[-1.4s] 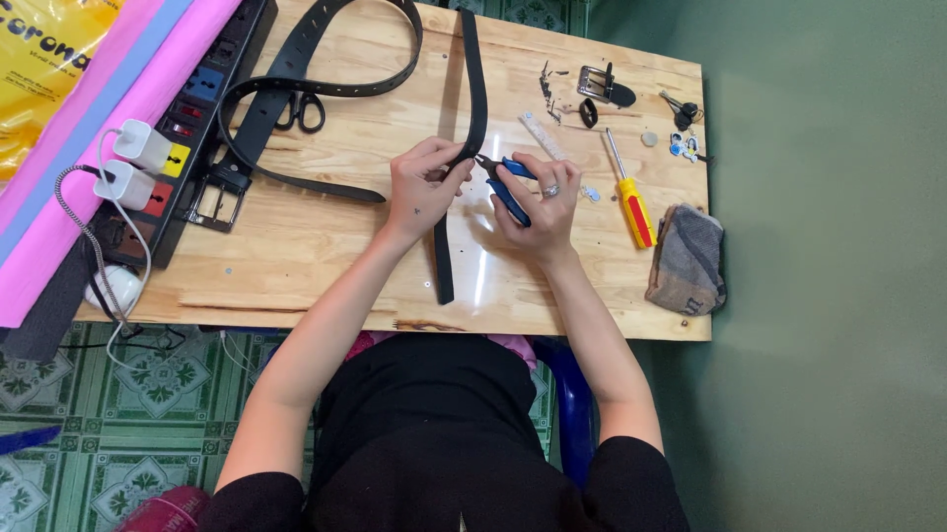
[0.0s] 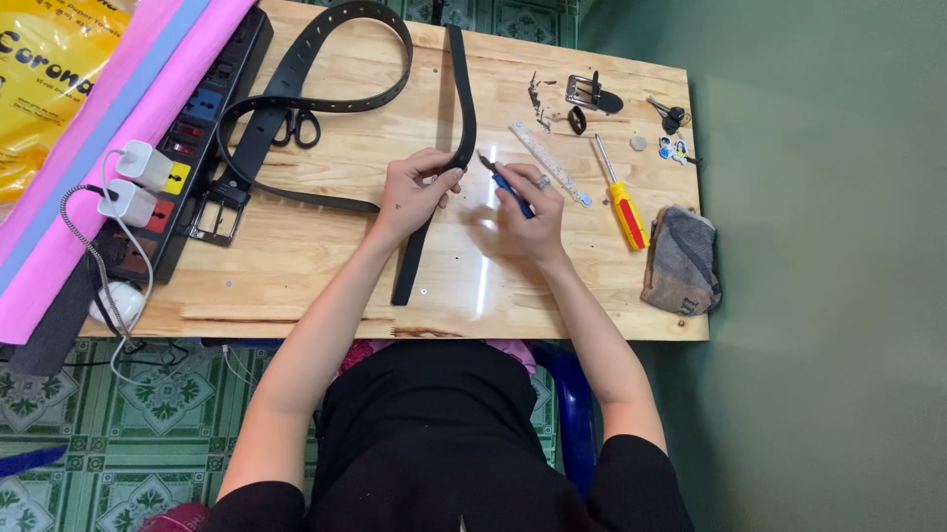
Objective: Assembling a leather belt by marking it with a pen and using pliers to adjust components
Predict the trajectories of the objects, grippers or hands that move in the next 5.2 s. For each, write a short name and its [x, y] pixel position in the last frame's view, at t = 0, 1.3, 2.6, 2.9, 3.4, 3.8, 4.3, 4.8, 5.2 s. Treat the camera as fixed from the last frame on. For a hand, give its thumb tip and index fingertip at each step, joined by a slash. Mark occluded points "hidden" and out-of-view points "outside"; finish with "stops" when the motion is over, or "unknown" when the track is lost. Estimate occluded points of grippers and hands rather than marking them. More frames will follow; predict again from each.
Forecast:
plain black leather strap: [460, 160] [457, 164] [459, 166] [455, 161] [461, 164] [463, 165] [464, 168] [452, 168] [435, 165]
left hand: [459, 172]/[464, 153] [456, 169]/[466, 155] [459, 175]/[467, 158] [457, 171]/[463, 153] [461, 171]/[467, 157] [457, 170]/[466, 156] [454, 174]/[465, 162] [457, 164]/[466, 155] [439, 160]/[440, 166]
right hand: [499, 186]/[494, 163] [482, 196]/[483, 177] [487, 195]/[485, 178] [494, 190]/[496, 167] [486, 192]/[490, 172] [489, 199]/[485, 175] [490, 193]/[485, 180] [493, 195]/[502, 165] [494, 187]/[504, 164]

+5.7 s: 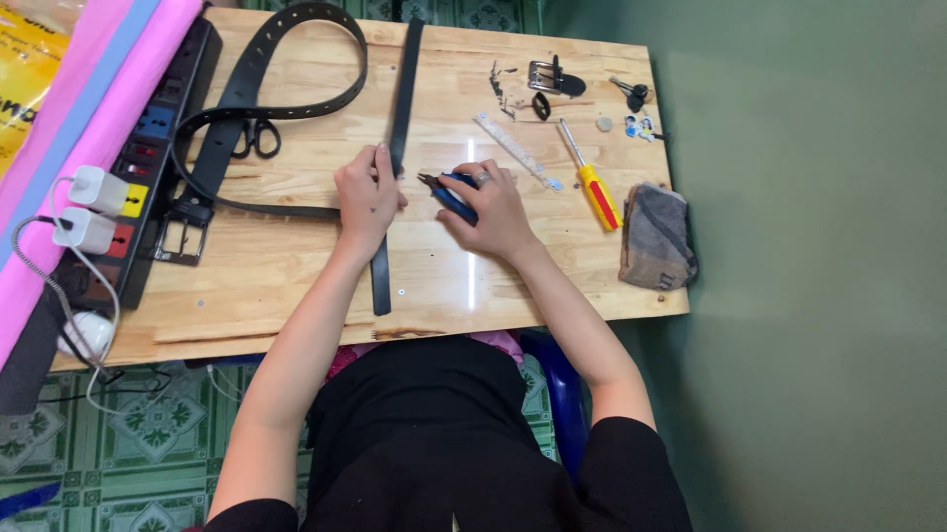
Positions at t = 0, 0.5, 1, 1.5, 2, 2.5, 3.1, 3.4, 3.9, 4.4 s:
plain black leather strap: [394, 166] [391, 164] [385, 162] [385, 164] [387, 162] [399, 165] [421, 167] [424, 167] [430, 173] [438, 176]
left hand: [383, 148]/[397, 169] [380, 150]/[394, 169] [376, 165]/[371, 130] [377, 168]/[363, 124] [378, 164]/[366, 126] [389, 164]/[395, 136] [414, 164]/[424, 161] [417, 167]/[425, 164] [425, 174]/[433, 166] [431, 178]/[441, 170]
right hand: [435, 214]/[437, 179] [549, 110]/[544, 107] [553, 98]/[543, 100] [552, 101]/[538, 97] [561, 101]/[542, 102] [492, 120]/[488, 110] [443, 182]/[449, 172] [440, 191]/[444, 173] [448, 181]/[448, 172] [447, 179]/[444, 172]

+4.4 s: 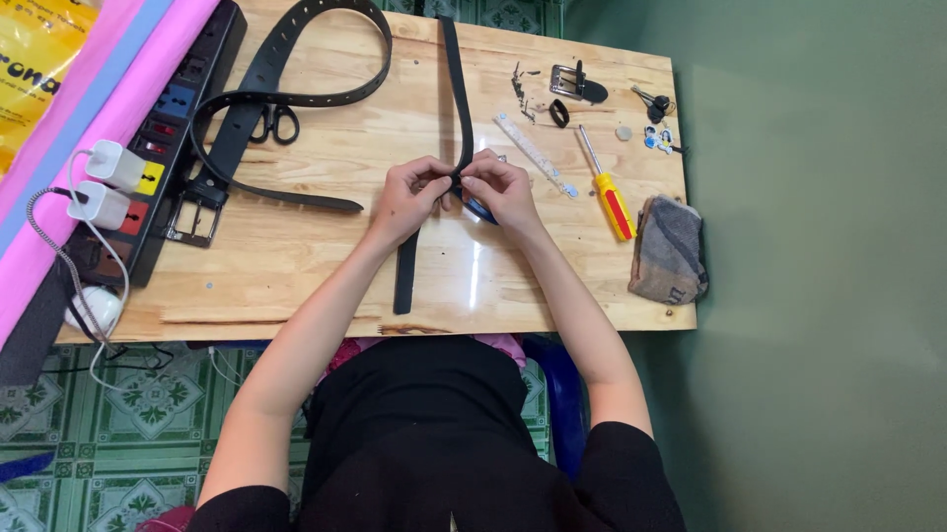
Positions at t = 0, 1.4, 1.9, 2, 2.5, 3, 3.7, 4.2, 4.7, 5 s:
plain black leather strap: [456, 176] [453, 170] [452, 170] [453, 170] [448, 168] [448, 170] [441, 167] [422, 163] stops
left hand: [449, 178]/[459, 170] [452, 181]/[453, 171] [447, 180]/[452, 176] [449, 181]/[453, 175] [447, 179]/[449, 171] [446, 179]/[450, 172] [437, 171]/[436, 165] [423, 163]/[422, 168] [423, 162]/[416, 175] [425, 166]/[410, 177]

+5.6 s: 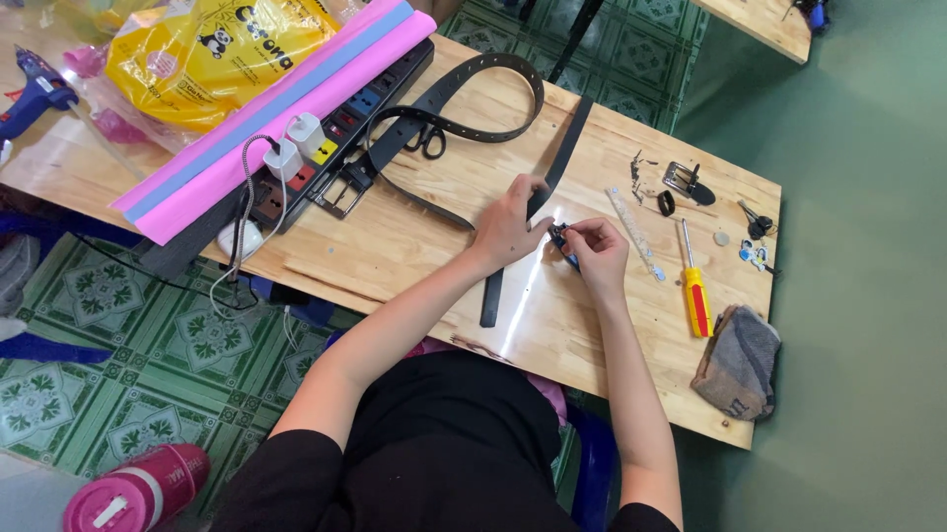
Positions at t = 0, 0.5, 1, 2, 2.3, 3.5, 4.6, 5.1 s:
plain black leather strap: [533, 205] [531, 203] [528, 204] [557, 208] [563, 218] stops
small metal buckle fastener: [561, 229] [561, 228] [560, 228] [567, 226] [580, 218] hidden hidden hidden
left hand: [551, 223]/[548, 190] [543, 200]/[542, 183] [538, 202]/[535, 197] [556, 213]/[559, 214] [561, 222]/[572, 221] [564, 241]/[570, 219] [563, 239]/[568, 224] [563, 229]/[572, 221]
right hand: [569, 232]/[574, 228] [568, 233]/[573, 228] [568, 232]/[573, 227] [570, 231]/[577, 221] [584, 223]/[590, 215] [571, 228]/[572, 222] stops

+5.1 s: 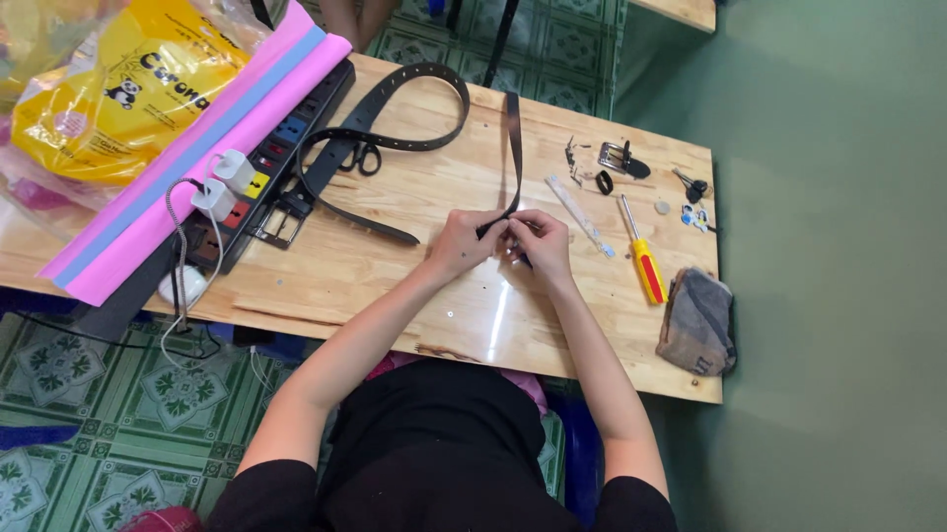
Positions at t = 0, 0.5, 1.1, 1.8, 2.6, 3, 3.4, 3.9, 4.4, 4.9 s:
right hand: [512, 221]/[510, 217] [512, 223]/[519, 220] [510, 222]/[520, 236] [508, 220]/[506, 214] [508, 219]/[506, 213] [507, 221]/[507, 215] [510, 219]/[520, 217] stops

